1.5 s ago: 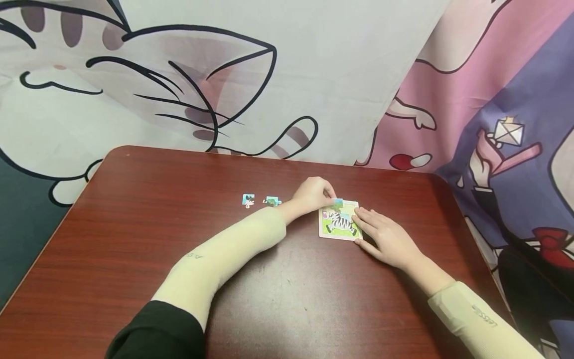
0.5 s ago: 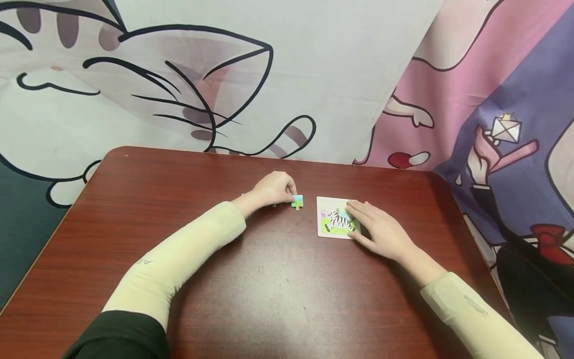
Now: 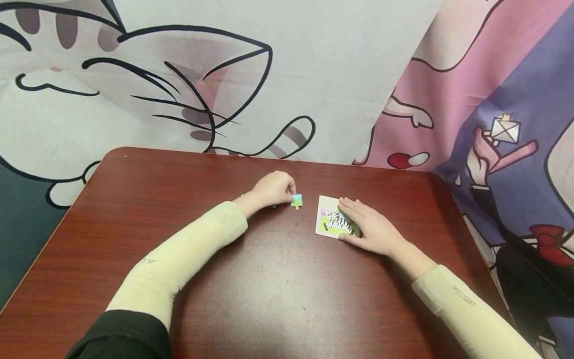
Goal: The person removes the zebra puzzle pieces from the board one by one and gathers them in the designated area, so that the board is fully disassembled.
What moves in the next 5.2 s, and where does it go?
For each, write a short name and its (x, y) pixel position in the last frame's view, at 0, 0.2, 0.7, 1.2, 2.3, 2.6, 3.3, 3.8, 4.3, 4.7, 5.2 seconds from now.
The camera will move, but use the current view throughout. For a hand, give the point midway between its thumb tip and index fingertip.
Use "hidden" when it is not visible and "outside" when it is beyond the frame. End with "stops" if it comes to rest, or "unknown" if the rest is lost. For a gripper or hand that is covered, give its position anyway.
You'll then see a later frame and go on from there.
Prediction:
pink zebra muzzle puzzle piece: (326, 213) (326, 213) (326, 213) (326, 213) (326, 213) (326, 213) (326, 215) (327, 214) (327, 213) (327, 214) (297, 220)
left hand: (292, 199) (292, 199) (292, 197) (292, 196) (327, 217) (327, 218) (328, 218) (328, 217) (332, 215) (330, 213) (296, 217)

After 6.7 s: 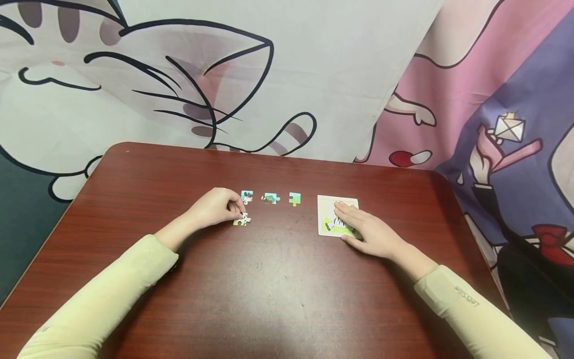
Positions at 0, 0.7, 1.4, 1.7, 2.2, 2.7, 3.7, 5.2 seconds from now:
left hand: (239, 215) (242, 216) (243, 210) (256, 211) (281, 212) (297, 206) (331, 207) (336, 215)

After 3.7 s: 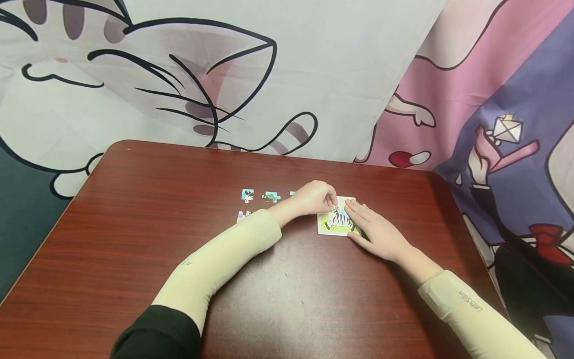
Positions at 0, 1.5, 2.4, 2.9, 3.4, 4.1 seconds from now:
striped zebra body puzzle piece: (339, 215) (341, 216) (340, 215) (340, 213) (320, 218) (283, 222)
left hand: (332, 206) (336, 214) (340, 208) (338, 207) (322, 211) (283, 214)

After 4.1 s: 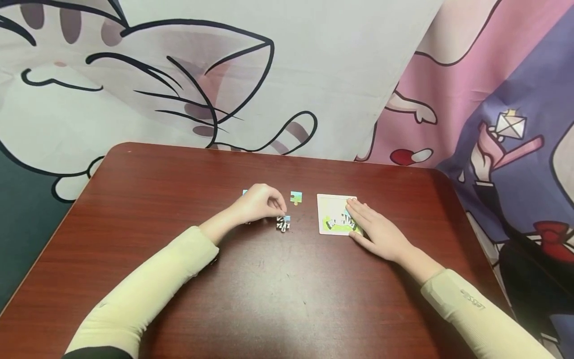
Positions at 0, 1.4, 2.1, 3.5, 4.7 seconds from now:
striped zebra body puzzle piece: (283, 222) (270, 218) stops
left hand: (283, 214) (270, 209) (275, 205) (340, 207) (346, 215)

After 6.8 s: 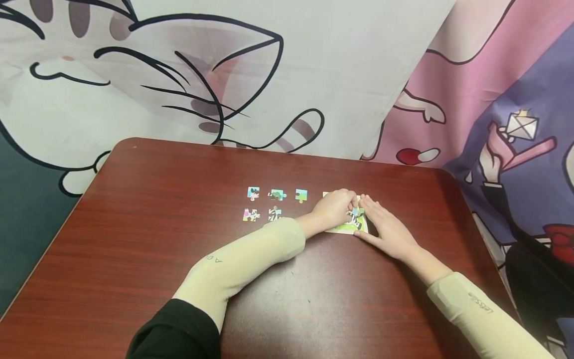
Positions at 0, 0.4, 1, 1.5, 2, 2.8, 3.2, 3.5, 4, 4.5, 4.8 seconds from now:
zebra tail puzzle piece: (357, 212) (357, 213) (358, 214) (358, 215) (358, 215) (318, 216) (307, 219) (304, 218) stops
left hand: (353, 214) (354, 213) (356, 210) (354, 211) (354, 209) (314, 211) (302, 214) (298, 212) (297, 212) stops

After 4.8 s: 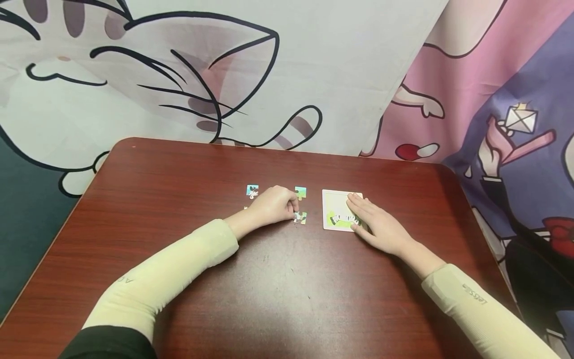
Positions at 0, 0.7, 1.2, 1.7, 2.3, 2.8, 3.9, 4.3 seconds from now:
left hand: (295, 213) (307, 211) (330, 213) (333, 215) (333, 218) stops

